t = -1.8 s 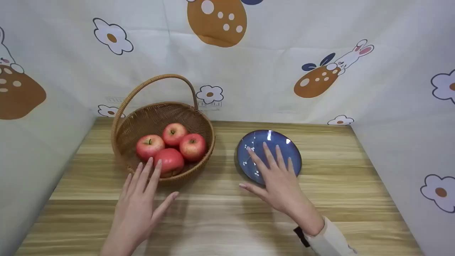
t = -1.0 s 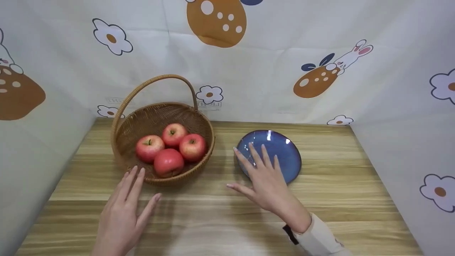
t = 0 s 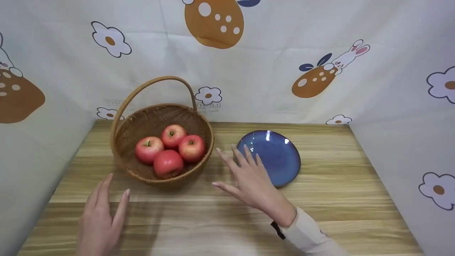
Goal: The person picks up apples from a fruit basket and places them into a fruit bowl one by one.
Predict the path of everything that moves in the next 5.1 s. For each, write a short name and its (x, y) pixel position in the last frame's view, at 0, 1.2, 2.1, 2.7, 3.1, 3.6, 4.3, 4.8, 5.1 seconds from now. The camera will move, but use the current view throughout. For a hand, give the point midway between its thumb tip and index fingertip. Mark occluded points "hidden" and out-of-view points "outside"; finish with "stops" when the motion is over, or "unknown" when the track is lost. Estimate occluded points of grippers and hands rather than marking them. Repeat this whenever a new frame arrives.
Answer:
left hand: (117, 185) (98, 169) (106, 158) (107, 154) (108, 153) (110, 149) (111, 146) (111, 145) (112, 142)
right hand: (212, 168) (203, 168) (201, 163) (201, 158) (201, 156) (198, 152) (192, 148) (189, 145) (186, 143)

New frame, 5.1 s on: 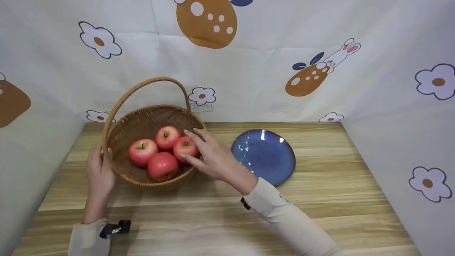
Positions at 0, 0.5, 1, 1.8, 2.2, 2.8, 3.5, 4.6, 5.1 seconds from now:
red apple: (186, 150) (186, 150) (186, 150) (186, 150) (186, 150) (186, 153) (186, 153) (182, 149) (178, 144)
right hand: (181, 145) (177, 142) (174, 140) (173, 141) (171, 141) (173, 145) (177, 153) (173, 147) (171, 144)

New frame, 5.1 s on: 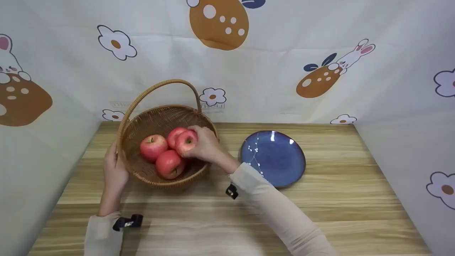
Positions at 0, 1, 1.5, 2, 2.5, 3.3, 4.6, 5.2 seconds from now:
red apple: (188, 144) (186, 142) (186, 141) (186, 142) (186, 142) (187, 143) (192, 148) (199, 149)
right hand: (182, 143) (180, 141) (179, 141) (179, 142) (179, 142) (180, 144) (185, 148) (192, 149)

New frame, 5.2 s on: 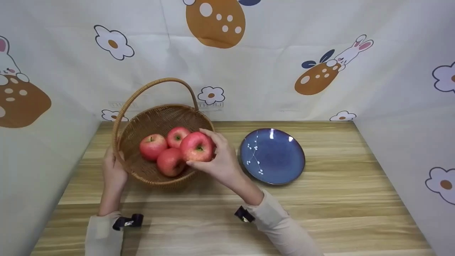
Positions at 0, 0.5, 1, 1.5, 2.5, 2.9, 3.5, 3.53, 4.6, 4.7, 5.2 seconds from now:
red apple: (198, 148) (203, 148) (210, 147) (216, 146) (227, 144) (231, 144) (235, 144) (235, 144) (245, 140) (245, 140) (250, 137)
right hand: (191, 148) (197, 147) (204, 147) (210, 145) (223, 144) (227, 143) (232, 143) (232, 143) (241, 139) (241, 139) (246, 136)

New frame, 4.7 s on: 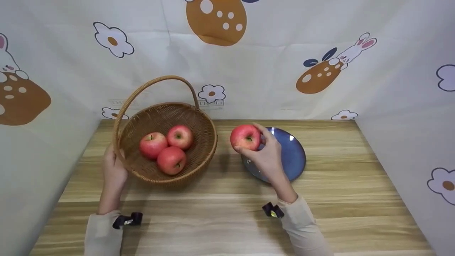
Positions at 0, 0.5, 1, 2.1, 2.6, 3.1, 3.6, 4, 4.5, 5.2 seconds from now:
red apple: (246, 139) (251, 135) (255, 135) (264, 134) (267, 134) (272, 134) (276, 134) (279, 133) (281, 134) (282, 137)
right hand: (242, 138) (247, 135) (252, 134) (261, 132) (264, 133) (269, 132) (273, 132) (275, 132) (278, 133) (280, 135)

